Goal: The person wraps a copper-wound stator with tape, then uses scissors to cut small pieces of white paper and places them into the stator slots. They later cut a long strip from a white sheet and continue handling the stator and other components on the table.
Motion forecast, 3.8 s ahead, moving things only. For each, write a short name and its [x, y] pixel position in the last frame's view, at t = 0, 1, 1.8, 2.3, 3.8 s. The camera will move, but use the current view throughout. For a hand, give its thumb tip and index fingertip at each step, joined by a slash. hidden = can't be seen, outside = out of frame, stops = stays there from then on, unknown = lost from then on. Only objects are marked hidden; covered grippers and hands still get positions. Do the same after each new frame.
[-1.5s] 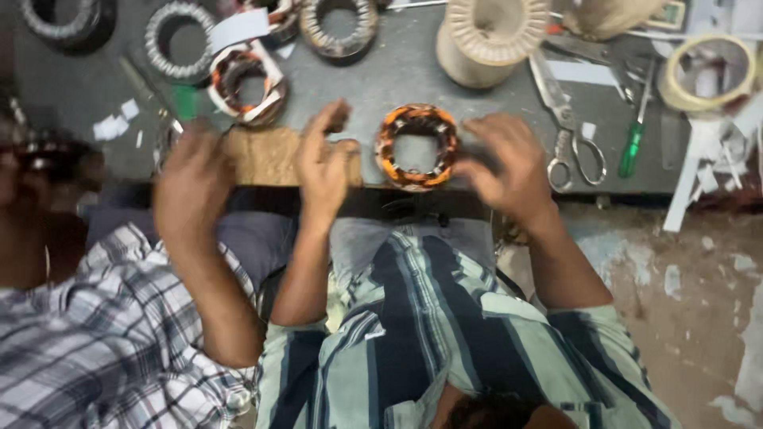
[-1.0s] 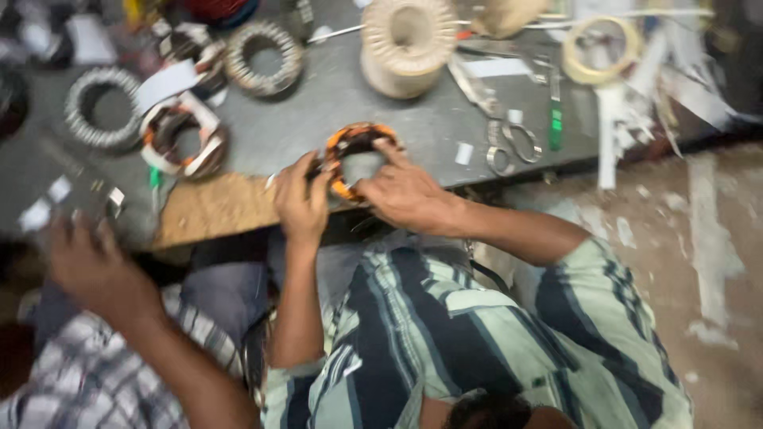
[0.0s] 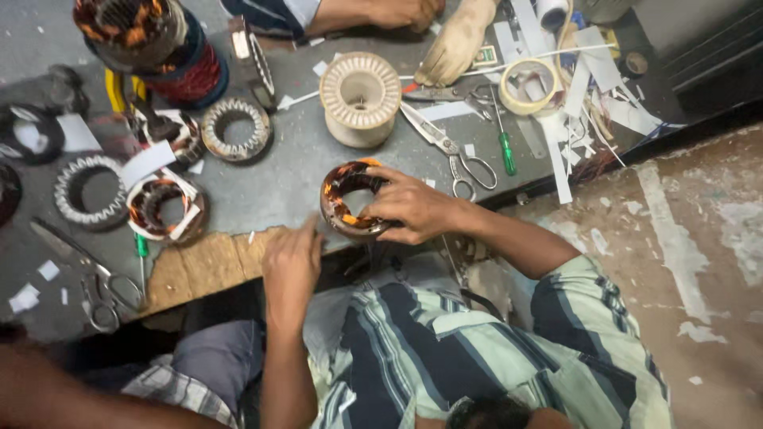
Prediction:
copper-wound stator: [358, 198] [340, 190] [334, 213] [334, 215] [346, 200]
left hand: [323, 233]/[315, 206] [364, 230]/[343, 206] [308, 190]/[307, 181] [316, 197]/[310, 192] [318, 160]/[316, 153]
right hand: [381, 238]/[365, 216] [366, 185]/[352, 179] [330, 190]/[326, 172] [334, 187]/[324, 176] [338, 172]/[333, 162]

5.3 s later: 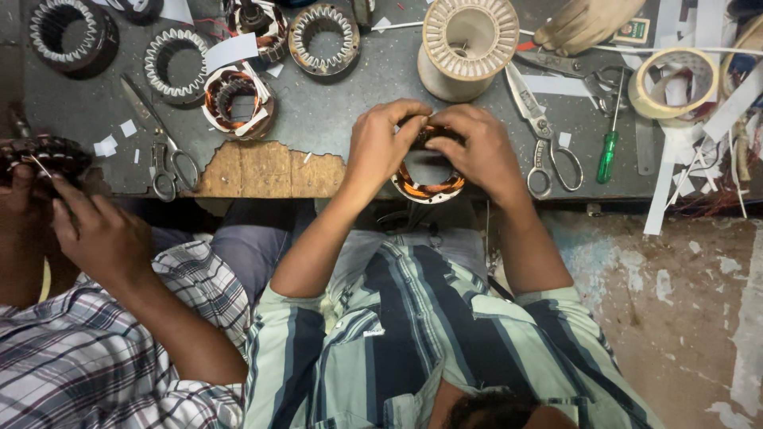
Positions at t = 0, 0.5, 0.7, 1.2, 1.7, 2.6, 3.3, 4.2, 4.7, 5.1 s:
copper-wound stator: [429, 166] [435, 166] [433, 164] [435, 166] [428, 157] [434, 153] [552, 50] outside outside hidden
cream plastic spool: [467, 45] [467, 45] [467, 45] [467, 45] [467, 45] [467, 45] [467, 45] [456, 38] [414, 158] [346, 156]
black stator with white slot liners and white marking: [323, 39] [323, 39] [323, 39] [323, 39] [323, 39] [323, 39] [323, 39] [323, 39] [328, 74] [332, 152]
left hand: [420, 118]/[423, 108] [427, 136]/[431, 127] [423, 129]/[421, 115] [417, 142]/[420, 122] [361, 149]/[343, 120] [339, 145]/[325, 130] [351, 149]/[337, 134] [348, 92]/[318, 50] [325, 97]/[321, 77] [333, 198]/[321, 160]
right hand: [431, 140]/[436, 121] [437, 132]/[436, 118] [434, 141]/[436, 121] [429, 132]/[436, 121] [434, 198]/[425, 168] [498, 170]/[530, 123] [563, 113]/[582, 51] [487, 14]/outside [443, 150]/[439, 130] [377, 174]/[372, 142]

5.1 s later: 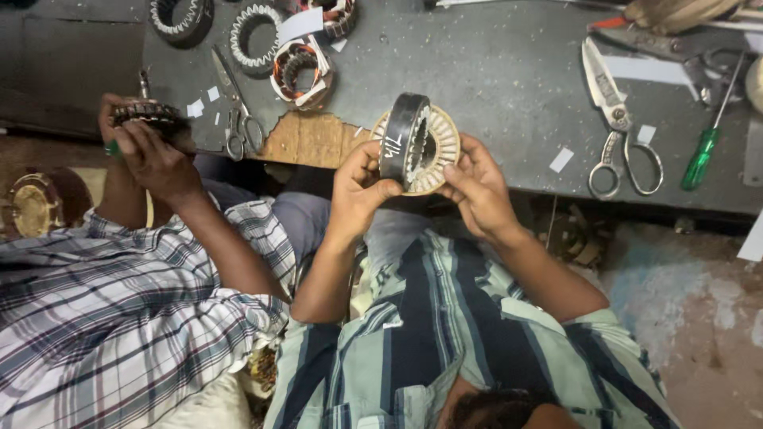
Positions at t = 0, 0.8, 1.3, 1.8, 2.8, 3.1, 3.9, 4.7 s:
black stator with white slot liners and white marking: [408, 142] [398, 149] [398, 149] [398, 149] [402, 149] [404, 150] [416, 148] [423, 146]
small white paper piece: [560, 160] [495, 201] [418, 212] [431, 152] [419, 145] [424, 144] hidden [487, 188]
left hand: [403, 185]/[397, 148] [427, 229]/[409, 210] [423, 222]/[426, 204] [369, 188]/[341, 155] [395, 203]/[364, 131] [399, 203]/[362, 131] [403, 207]/[376, 124] [477, 239]/[480, 214]
right hand: [448, 168]/[447, 137] [501, 218]/[506, 209] [437, 220]/[439, 202] [453, 165]/[457, 162] [430, 169]/[429, 148] [437, 163]/[435, 145] [468, 144]/[467, 138] [527, 214]/[529, 203]

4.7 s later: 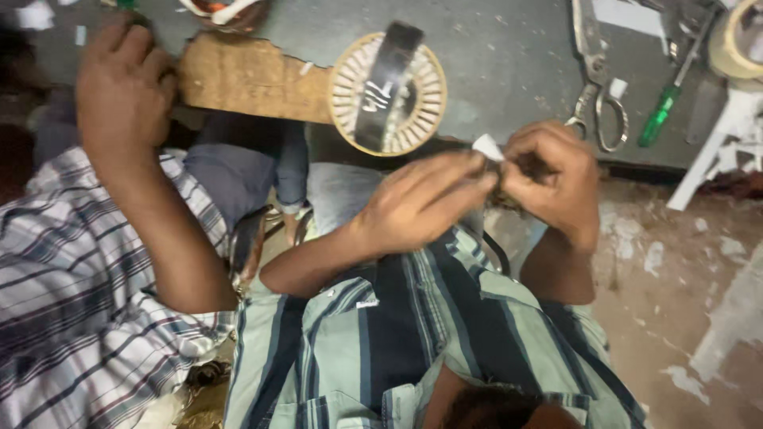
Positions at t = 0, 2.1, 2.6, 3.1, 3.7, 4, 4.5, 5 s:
small white paper piece: [488, 148] [553, 245] [515, 180] [479, 193] [467, 147] [501, 160] [508, 157] [516, 157]
large white sheet: hidden hidden [611, 104] [611, 104] [611, 104] [609, 93] [620, 76] [634, 112]
large silver scissors: [594, 74] [594, 74] [594, 74] hidden hidden hidden hidden [542, 212]
left hand: [463, 204]/[473, 178] [545, 238]/[556, 231] [502, 178]/[517, 159] [466, 185]/[473, 178] [458, 143]/[463, 135] [486, 156]/[492, 153] [499, 148]/[502, 145] [501, 158]/[504, 153]

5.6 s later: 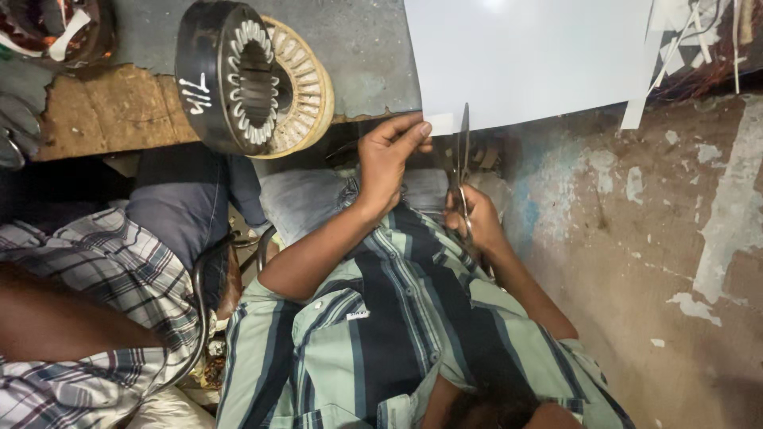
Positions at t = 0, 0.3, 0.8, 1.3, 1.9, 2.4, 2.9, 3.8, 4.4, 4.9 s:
small white paper piece: [440, 124] [434, 122] [437, 124] [435, 126] [434, 126] [435, 126] [335, 11] hidden hidden hidden
large white sheet: [531, 60] [525, 62] [525, 68] [525, 72] [525, 73] [525, 68] [517, 65] [496, 86] [502, 89] [497, 92]
large silver scissors: [461, 179] [453, 176] [455, 174] [454, 173] [455, 171] [456, 169] [453, 179] [441, 181] [443, 178] [439, 172]
left hand: [424, 129]/[427, 118] [421, 127]/[422, 118] [423, 128]/[424, 123] [422, 130]/[423, 123] [422, 129]/[423, 124] [421, 131]/[421, 121] [416, 136]/[398, 105] [417, 119]/[418, 109] [424, 115]/[426, 109] [419, 113]/[421, 106]
right hand: [440, 220]/[450, 208] [437, 213]/[444, 207] [436, 213]/[444, 206] [436, 215]/[445, 206] [438, 212]/[447, 208] [437, 215]/[447, 214] [440, 222]/[448, 221] [437, 228]/[445, 226] [435, 218]/[443, 217] [435, 210]/[439, 211]

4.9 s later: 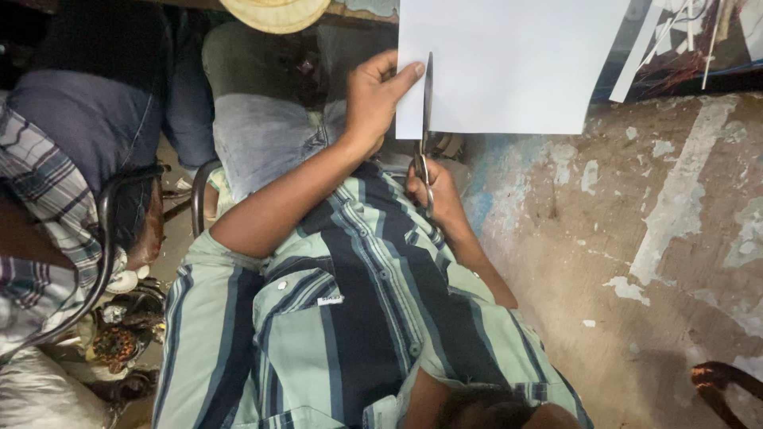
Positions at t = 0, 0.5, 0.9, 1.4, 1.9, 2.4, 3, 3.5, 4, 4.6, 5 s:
large white sheet: [505, 63] [511, 54] [510, 60] [509, 68] [503, 61] [505, 63] [513, 41] [526, 33] [537, 43] outside outside
large silver scissors: [424, 137] [425, 137] [428, 130] [432, 123] [423, 134] [426, 129] [429, 119] [436, 108] [448, 95] outside outside
left hand: [418, 66]/[422, 59] [413, 62]/[414, 49] [412, 67]/[410, 43] [415, 79]/[414, 58] [410, 54]/[405, 27] [415, 63]/[410, 38] [416, 45]/[409, 17] [424, 39]/[415, 11] [439, 15]/outside outside outside
right hand: [408, 180]/[412, 182] [409, 180]/[411, 179] [412, 177]/[416, 174] [414, 173]/[418, 170] [413, 179]/[417, 177] [412, 170]/[416, 171] [410, 163]/[414, 160] [407, 157]/[413, 137] [418, 147]/[422, 129] [462, 31]/[460, 20] outside

